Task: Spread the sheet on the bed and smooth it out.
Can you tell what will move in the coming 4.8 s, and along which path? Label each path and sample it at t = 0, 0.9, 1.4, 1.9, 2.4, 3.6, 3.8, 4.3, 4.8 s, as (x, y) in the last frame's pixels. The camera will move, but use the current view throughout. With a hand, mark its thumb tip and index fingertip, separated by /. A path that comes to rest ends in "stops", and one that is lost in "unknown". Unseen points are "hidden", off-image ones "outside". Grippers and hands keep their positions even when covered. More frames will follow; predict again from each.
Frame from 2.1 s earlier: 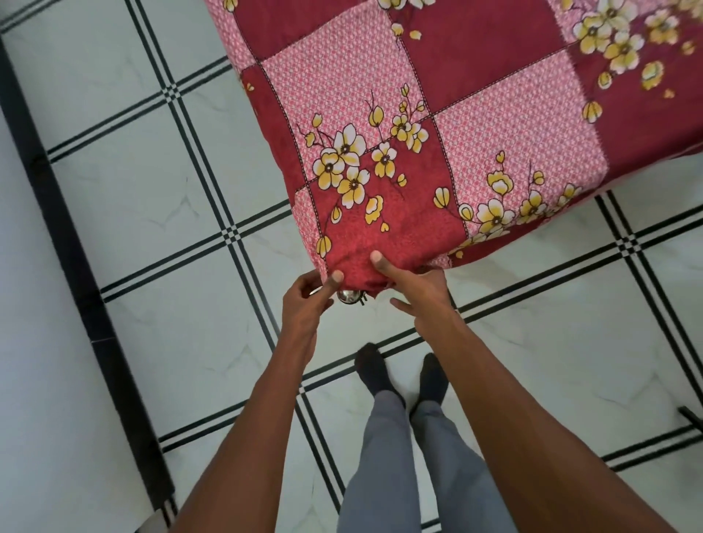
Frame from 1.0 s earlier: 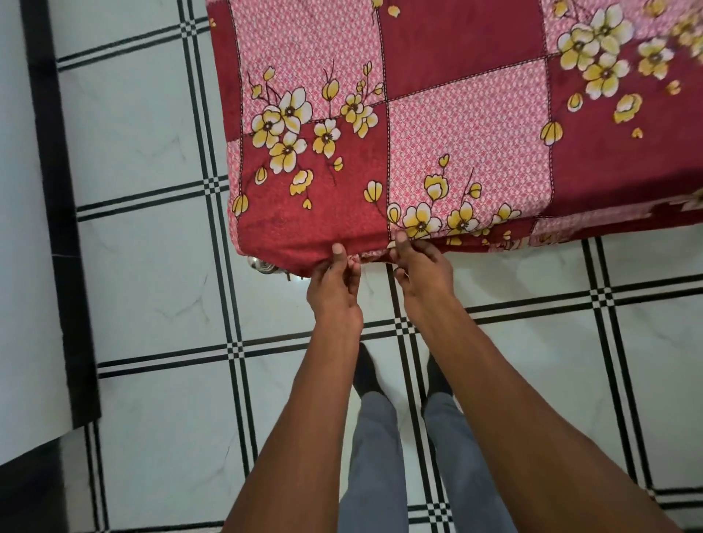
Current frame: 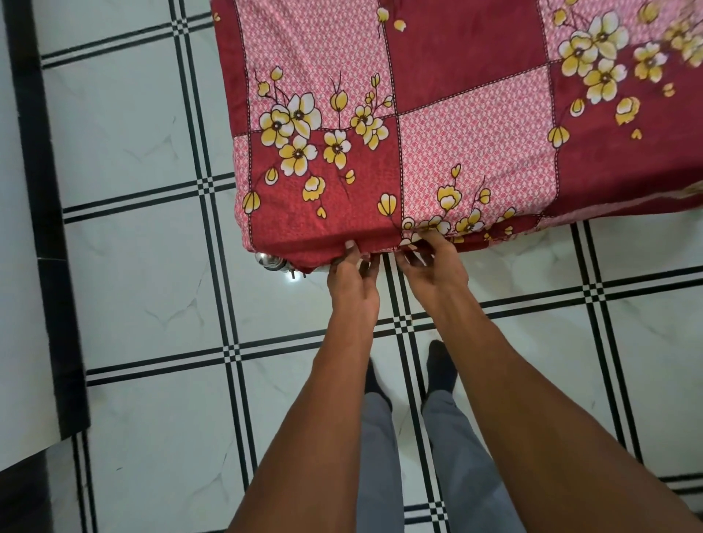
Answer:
red and pink floral checkered bed sheet: (456, 121) (459, 116) (458, 117) (452, 116) (450, 121) (438, 119) (449, 115) (476, 112) (532, 97)
left hand: (360, 240)/(354, 241) (363, 244)/(354, 245) (364, 247)/(350, 243) (362, 243)/(354, 240) (364, 257)/(363, 255) (266, 265)/(305, 256) (291, 271)/(311, 260) (281, 272)/(318, 261) (494, 220)/(480, 222)
right hand: (410, 234)/(417, 231) (419, 238)/(420, 231) (421, 241)/(428, 234) (417, 231)/(416, 225) (431, 224)/(418, 211) (414, 227)/(398, 224) (415, 229)/(401, 228) (440, 227)/(415, 238) (552, 198)/(534, 210)

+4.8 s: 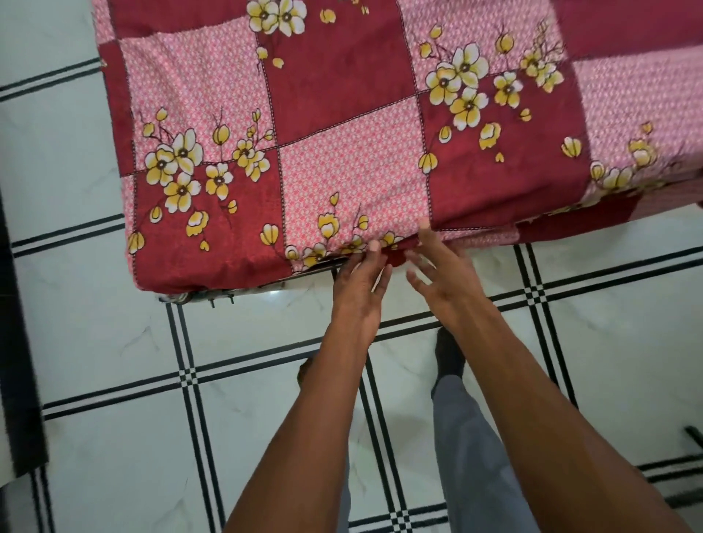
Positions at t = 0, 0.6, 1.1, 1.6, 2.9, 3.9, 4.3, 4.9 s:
red and pink floral checkered bed sheet: (395, 130) (409, 123) (398, 134) (394, 128) (402, 120) (404, 124) (399, 125) (399, 125)
left hand: (377, 246)/(374, 245) (383, 250)/(378, 247) (384, 253)/(379, 257) (381, 251)/(380, 250) (372, 233)/(382, 228) (385, 248)/(375, 240) stops
right hand: (417, 224)/(421, 232) (417, 235)/(412, 244) (413, 252)/(417, 248) (425, 237)/(426, 224) (446, 200)/(429, 203) (436, 232)/(434, 230) (441, 232)/(447, 225) (474, 205)/(440, 209)

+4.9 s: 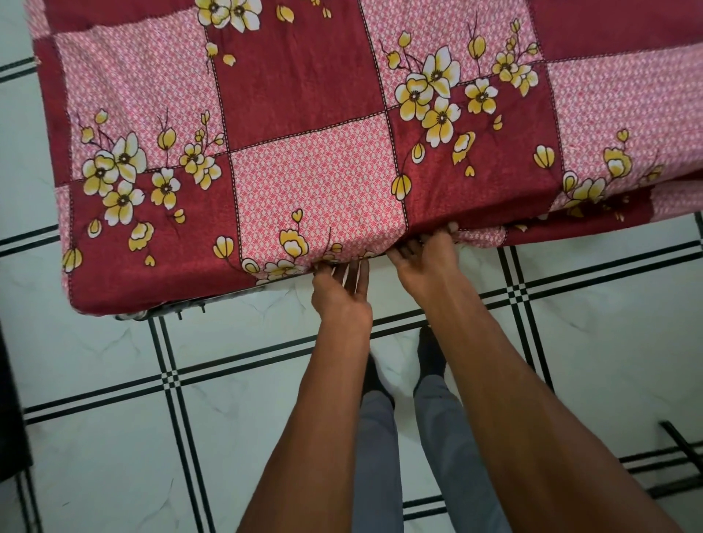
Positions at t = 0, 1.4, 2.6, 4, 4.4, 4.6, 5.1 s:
red and pink floral checkered bed sheet: (360, 132) (378, 134) (456, 104) hidden (458, 105) (461, 94) (497, 79)
left hand: (330, 259)/(338, 253) (363, 255)/(352, 256) (465, 232)/(457, 237) unknown
right hand: (440, 217)/(408, 218) (424, 241)/(436, 237) (511, 209)/(500, 221) unknown

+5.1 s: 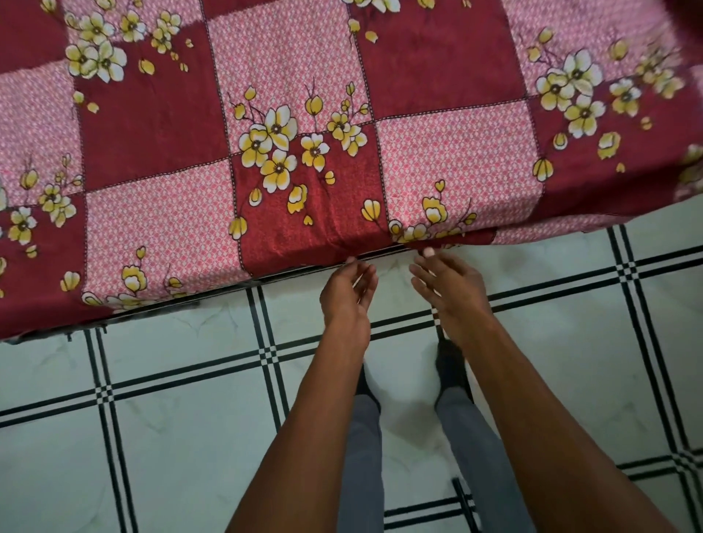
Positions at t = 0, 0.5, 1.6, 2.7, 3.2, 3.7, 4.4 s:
red and pink floral checkered bed sheet: (324, 132) (386, 119) (400, 140) (411, 111) (426, 112) (416, 110) (414, 110)
left hand: (361, 266)/(360, 261) (408, 249)/(402, 243) (440, 242)/(436, 241) unknown
right hand: (428, 252)/(425, 253) (486, 210)/(468, 231) (467, 236)/(454, 239) (513, 216)/(514, 211) (514, 203)/(504, 204) (507, 217)/(506, 210) (549, 214)/(527, 215)

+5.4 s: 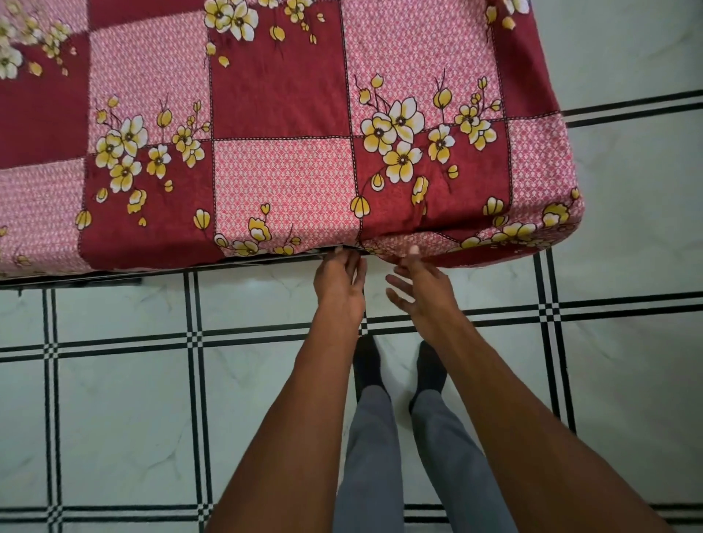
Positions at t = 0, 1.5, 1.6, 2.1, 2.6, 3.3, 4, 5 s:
red and pink floral checkered bed sheet: (280, 132) (299, 132) (299, 131) (300, 118) (303, 116) (298, 116) (342, 111) (331, 97)
left hand: (350, 252)/(350, 245) (401, 243)/(395, 250) (399, 242)/(396, 248) (386, 232)/(380, 232) (379, 231)/(366, 227) (372, 249)/(380, 254) (455, 252)/(451, 252) (478, 202)/(472, 201)
right hand: (409, 245)/(400, 259) (416, 241)/(422, 239) (425, 238)/(430, 233) (428, 231)/(431, 233) (445, 225)/(446, 224) (454, 228)/(448, 227) (497, 254)/(489, 246) (512, 187)/(501, 206)

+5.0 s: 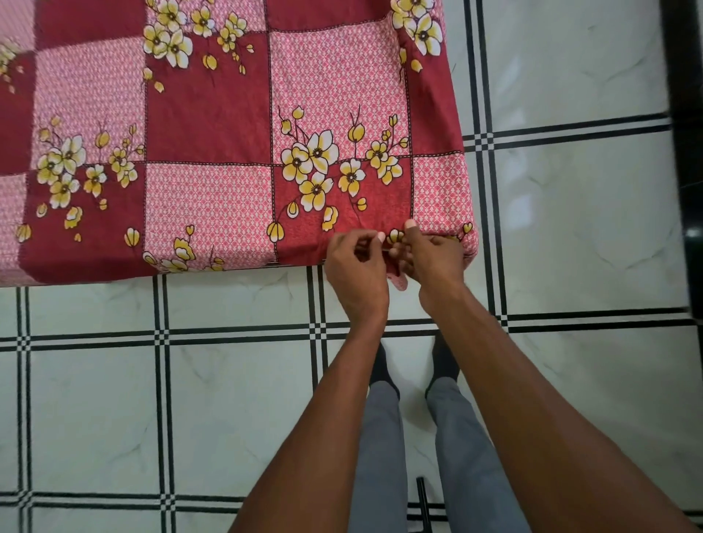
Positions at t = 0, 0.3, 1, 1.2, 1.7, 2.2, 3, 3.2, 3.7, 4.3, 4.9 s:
red and pink floral checkered bed sheet: (231, 137) (223, 140) (250, 142) (248, 144) (255, 148) (249, 149) (256, 131) (252, 125) (256, 127) (271, 124) (307, 145)
left hand: (378, 234)/(373, 232) (405, 251)/(408, 251) (370, 263)/(354, 262) (382, 260)/(347, 263) (400, 272)/(394, 267) (380, 258)/(378, 255) (319, 233)/(369, 225) (321, 235)/(360, 211) (328, 229)/(367, 216) (421, 254)/(419, 255) (458, 255)/(448, 260)
right hand: (408, 221)/(399, 238) (436, 240)/(428, 251) (475, 253)/(483, 261) (448, 262)/(472, 255) (440, 289)/(432, 286) (416, 259)/(423, 258) (420, 249)/(426, 236) (432, 239)/(424, 234) (420, 242)/(428, 221) (502, 232)/(493, 243) (490, 225)/(478, 237)

